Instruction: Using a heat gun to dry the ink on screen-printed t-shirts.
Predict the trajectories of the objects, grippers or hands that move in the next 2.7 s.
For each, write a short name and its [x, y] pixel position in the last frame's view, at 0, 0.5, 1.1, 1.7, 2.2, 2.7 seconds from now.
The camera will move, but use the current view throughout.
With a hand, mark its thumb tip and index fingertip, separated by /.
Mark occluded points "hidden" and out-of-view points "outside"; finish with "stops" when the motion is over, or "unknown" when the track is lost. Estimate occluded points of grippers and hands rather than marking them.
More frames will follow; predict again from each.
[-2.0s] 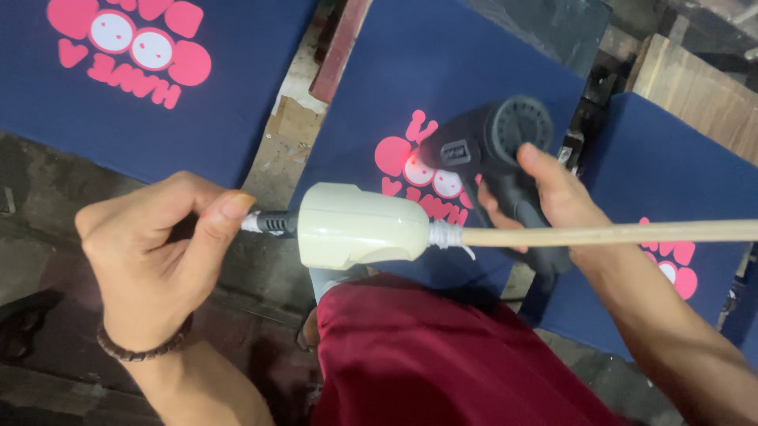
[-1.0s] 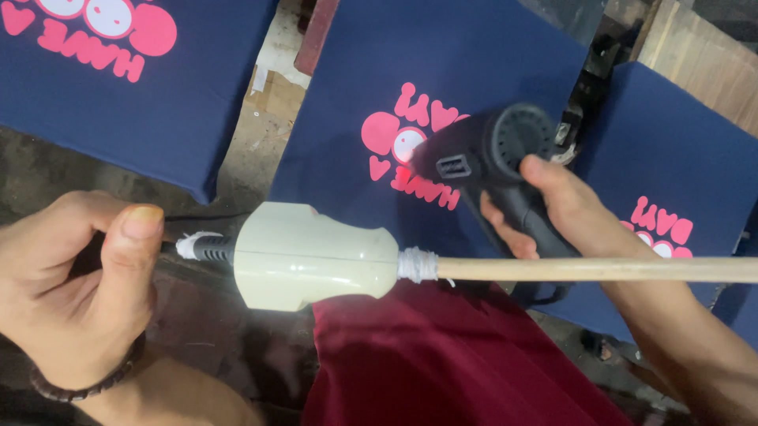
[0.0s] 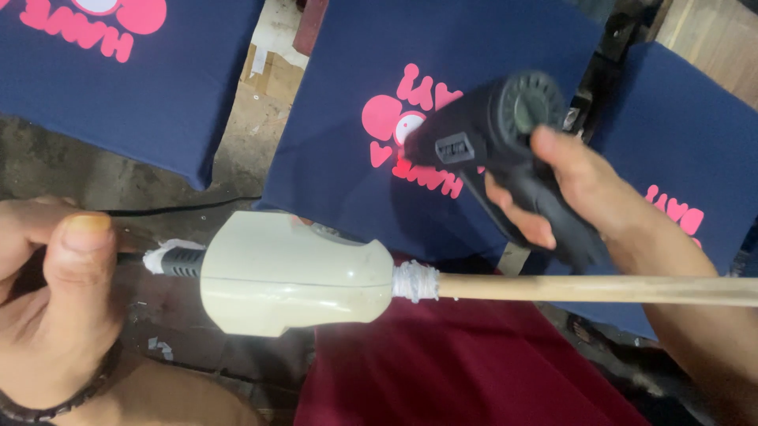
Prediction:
black heat gun: [503, 142] [519, 121] [516, 147] [557, 149] [587, 140] [529, 161]
power cord with cream extension socket: [293, 275] [301, 251] [312, 263] [316, 262] [299, 263] [302, 270]
left hand: [92, 220]/[105, 253] [96, 196]/[124, 229] [126, 204]/[128, 235] [132, 210]/[144, 234] [119, 208]/[145, 235] [113, 212]/[140, 238]
right hand: [537, 125]/[498, 189] [539, 119]/[507, 187] [549, 142]/[518, 211] [591, 145]/[548, 210] [615, 145]/[561, 204] [568, 154]/[526, 217]

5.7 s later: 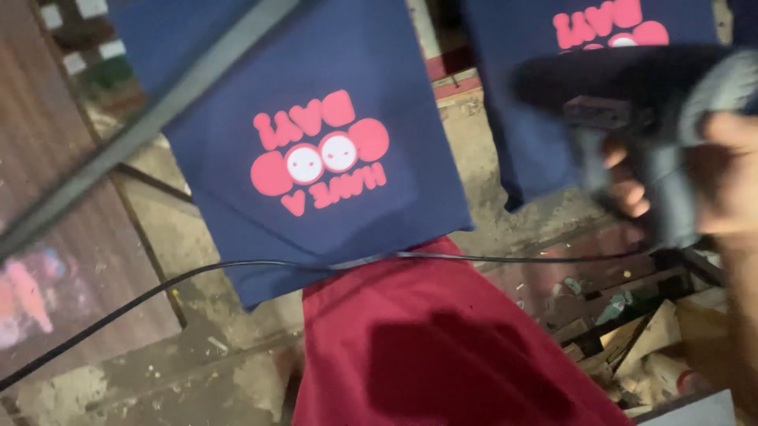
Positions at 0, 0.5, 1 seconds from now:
black heat gun: [651, 118] [404, 163] [359, 126]
right hand: [715, 140]/[627, 167] [409, 129]/[421, 204] [350, 100]/[381, 177]

